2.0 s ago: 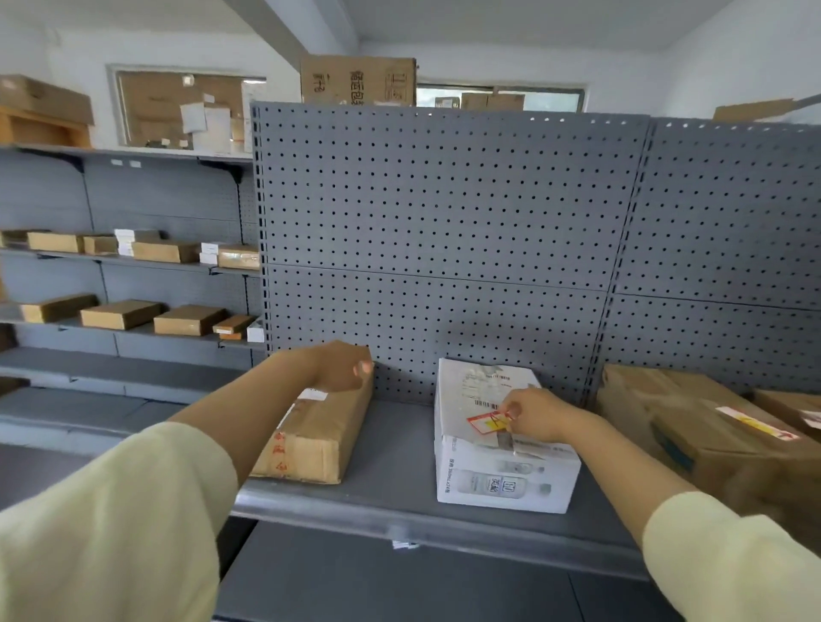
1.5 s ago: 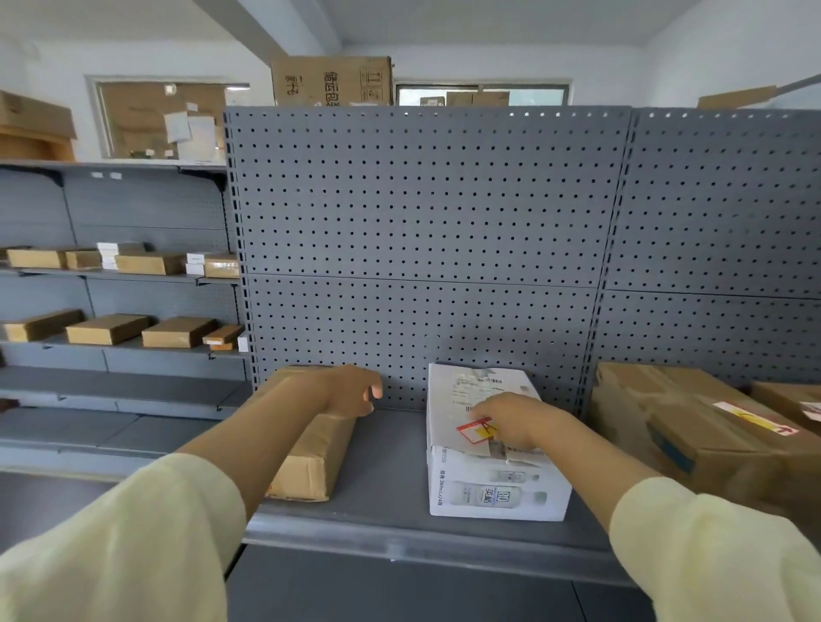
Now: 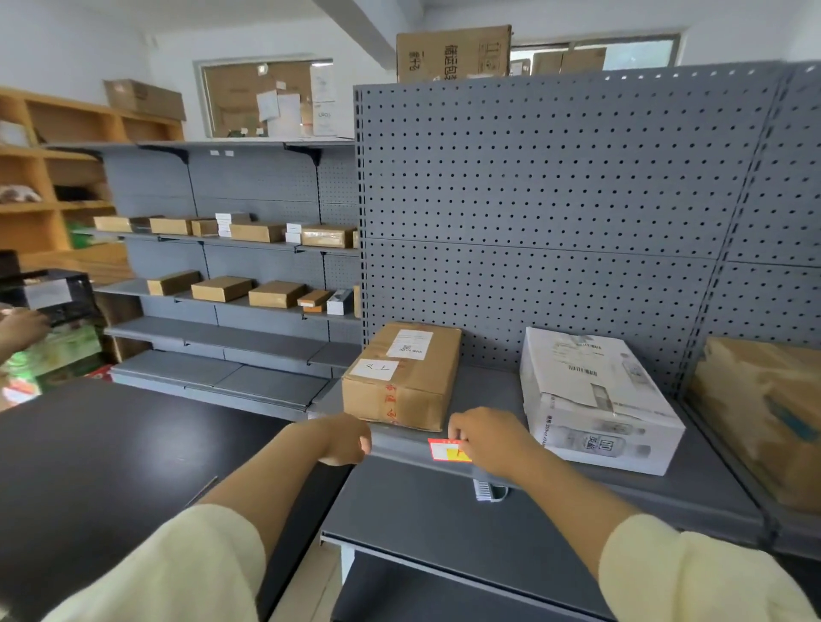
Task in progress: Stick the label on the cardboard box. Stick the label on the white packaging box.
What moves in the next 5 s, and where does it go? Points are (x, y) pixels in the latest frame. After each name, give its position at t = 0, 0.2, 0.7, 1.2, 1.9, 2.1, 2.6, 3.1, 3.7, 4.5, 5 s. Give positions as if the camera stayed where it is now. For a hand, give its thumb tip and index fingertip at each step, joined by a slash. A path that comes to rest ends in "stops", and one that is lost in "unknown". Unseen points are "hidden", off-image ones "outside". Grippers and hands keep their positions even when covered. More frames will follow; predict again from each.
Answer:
red and yellow label marked A: (450, 450) (434, 437) (394, 429) (387, 421) (395, 426) (389, 431) (382, 442) (388, 435) hidden hidden hidden
left hand: (359, 450)/(368, 450) (362, 448)/(374, 432) (348, 444)/(375, 420) (354, 433)/(375, 422) (346, 442)/(363, 419) (346, 439)/(362, 421) (336, 448)/(361, 434) (351, 425)/(379, 406) (519, 426)/(547, 412) outside outside
right hand: (471, 436)/(457, 441) (457, 421)/(443, 422) (424, 413)/(412, 415) (411, 407)/(402, 404) (420, 415)/(407, 414) (413, 417)/(402, 420) (401, 424)/(395, 422) (423, 416)/(412, 408) (600, 465)/(588, 453) outside outside

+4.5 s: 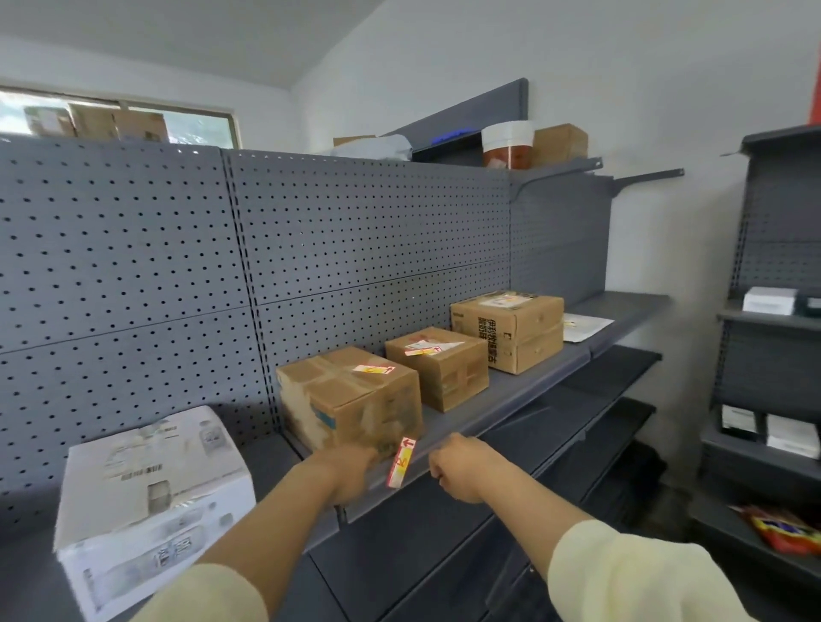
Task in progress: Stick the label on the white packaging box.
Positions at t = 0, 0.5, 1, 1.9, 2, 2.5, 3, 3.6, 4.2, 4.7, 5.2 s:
red and yellow label marked B: (402, 463) (402, 463) (398, 467) (280, 509) (262, 516) (185, 572) (183, 575) (171, 593) (173, 599) (182, 588) (182, 588)
left hand: (359, 478)/(373, 462) (383, 458)/(391, 457) (387, 454)/(383, 456) (201, 579)/(204, 564) (179, 613)/(179, 593) outside/(147, 612) outside/(149, 610) outside (109, 613)/(135, 599) (220, 444)/(235, 436) (309, 386)/(318, 382)
right hand: (448, 472)/(439, 468) (433, 436)/(421, 429) (410, 440)/(403, 443) (295, 478)/(277, 485) (277, 486)/(256, 495) (202, 534)/(190, 539) (206, 535)/(191, 533) (193, 548)/(185, 550) (209, 550)/(196, 541) (283, 438)/(275, 434) (356, 375)/(347, 377)

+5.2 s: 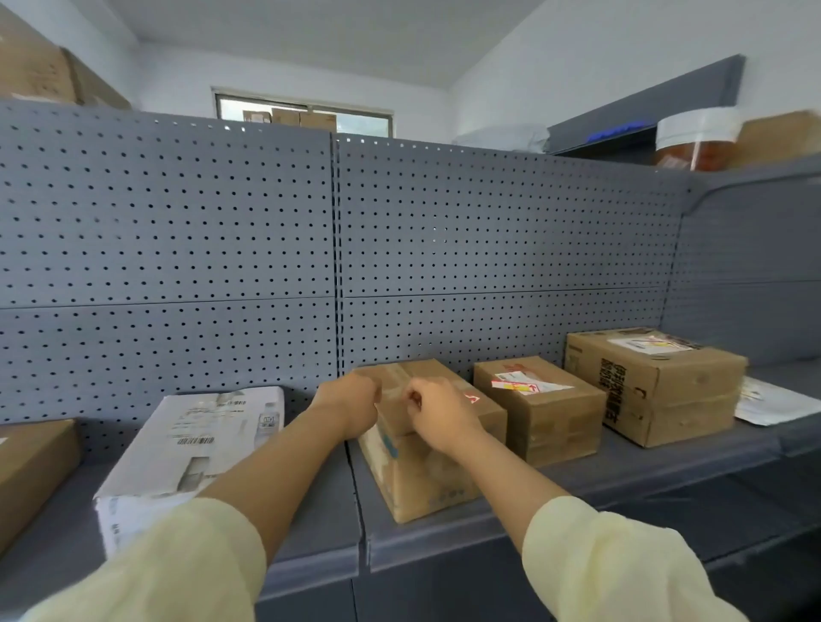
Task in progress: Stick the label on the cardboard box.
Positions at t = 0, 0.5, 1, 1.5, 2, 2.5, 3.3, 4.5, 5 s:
red and yellow label marked C: (468, 398) (451, 392) (451, 389) (457, 381) (464, 400) (469, 457) (470, 514) (463, 524) (478, 519)
left hand: (360, 400)/(375, 396) (374, 400)/(376, 402) (383, 391)/(391, 389) (425, 436)/(411, 405) (420, 427)/(416, 408) (425, 462)/(424, 440) (426, 550)/(433, 522) (438, 520)/(444, 519) (531, 446)/(536, 450)
right hand: (413, 401)/(404, 400) (456, 392)/(460, 385) (452, 405)/(465, 393) (472, 375)/(468, 379) (473, 392)/(467, 396) (477, 446)/(469, 451) (485, 495)/(474, 504) (488, 491)/(470, 483) (582, 458)/(563, 449)

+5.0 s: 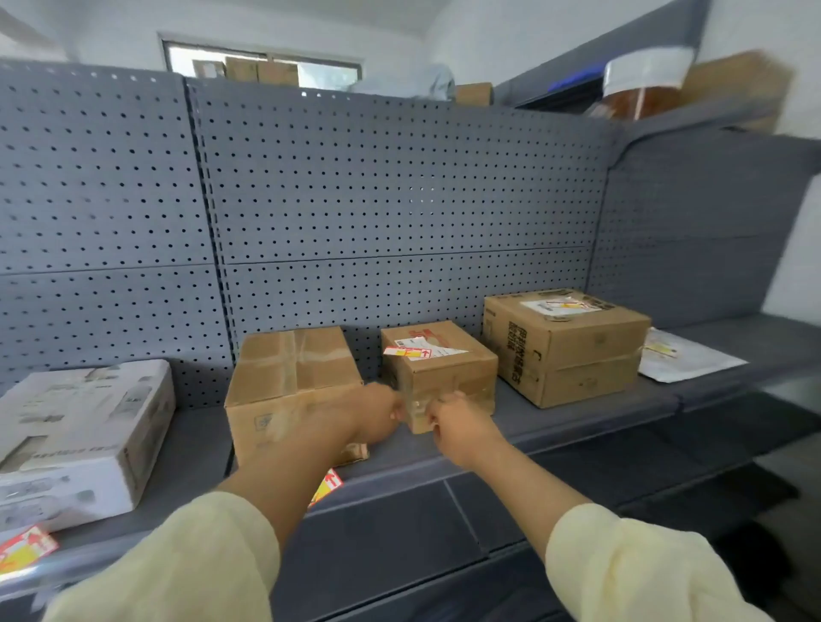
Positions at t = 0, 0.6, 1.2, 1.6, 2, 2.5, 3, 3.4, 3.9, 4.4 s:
red and yellow label marked D: (659, 349) (659, 349) (659, 349) (659, 349) (659, 349) (659, 349) (659, 349) (671, 353) (673, 316) (638, 276)
left hand: (388, 414)/(399, 418) (596, 403)/(599, 403) (669, 379)/(667, 385) (691, 364)/(699, 368) (694, 351)/(692, 355) (648, 334)/(644, 338) (625, 327)/(618, 331) (625, 322)/(613, 314) (641, 308)/(630, 305) (610, 281)/(603, 284)
right hand: (442, 424)/(429, 415) (664, 414)/(645, 411) (721, 399)/(705, 398) (747, 383)/(736, 387) (753, 360)/(742, 361) (687, 343)/(676, 342) (645, 350)/(627, 339) (663, 355)/(643, 347) (673, 309)/(660, 308) (639, 271)/(632, 273)

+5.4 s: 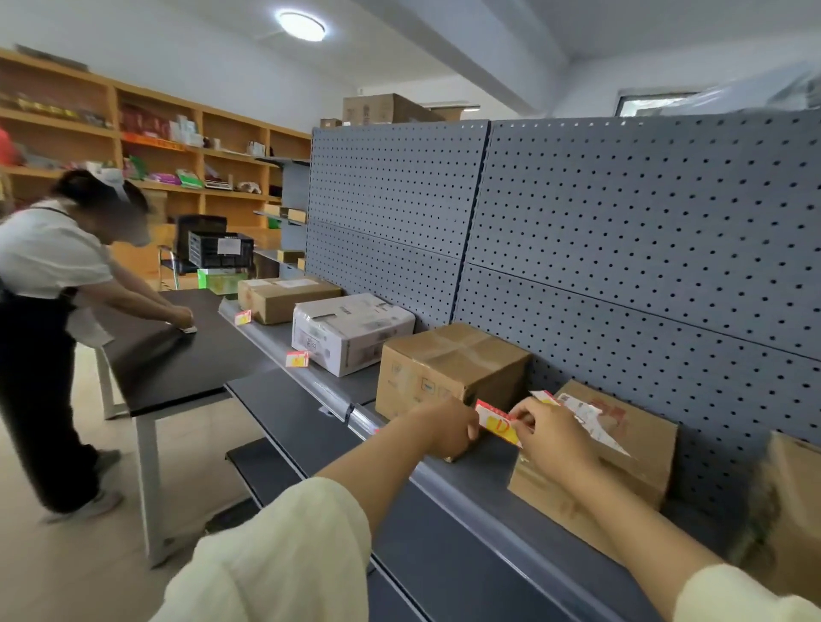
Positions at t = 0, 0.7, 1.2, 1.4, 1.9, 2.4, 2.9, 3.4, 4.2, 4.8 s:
red and yellow label marked D: (499, 423) (554, 517) (559, 541) (556, 541) (538, 560) (545, 567) stops
left hand: (459, 432)/(466, 436) (510, 514)/(533, 511) (504, 527)/(526, 537) (498, 528)/(522, 535) (494, 530)/(522, 539) (503, 510)/(527, 522) (652, 480)/(667, 498) outside outside outside
right hand: (515, 418)/(509, 419) (576, 526)/(572, 525) (581, 561)/(577, 561) (578, 559)/(578, 563) (568, 566)/(562, 567) (596, 584)/(588, 580) outside/(816, 614) outside outside outside

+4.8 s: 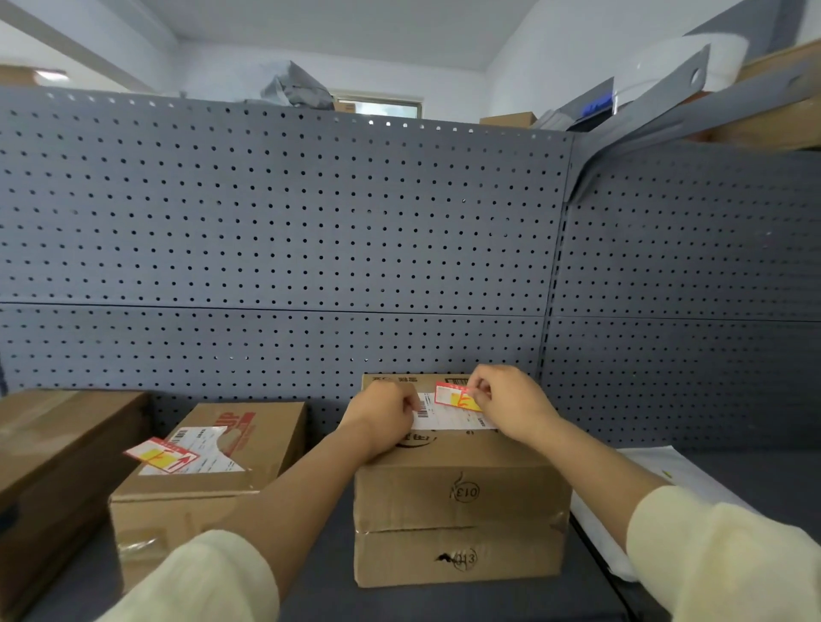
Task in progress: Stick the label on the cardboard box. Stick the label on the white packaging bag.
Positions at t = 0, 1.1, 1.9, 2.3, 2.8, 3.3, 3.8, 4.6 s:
red and yellow label marked E: (458, 398) outside (483, 612) (477, 616) outside outside outside hidden
left hand: (401, 401)/(417, 404) (432, 621)/(442, 597) outside/(423, 620) outside outside (370, 618)/(390, 600) (232, 451)/(253, 447) (146, 441)/(152, 421)
right hand: (472, 385)/(470, 388) outside/(520, 618) (501, 609)/(498, 609) (498, 617)/(492, 614) outside outside/(456, 599) (416, 611)/(401, 575) (262, 479)/(248, 474)

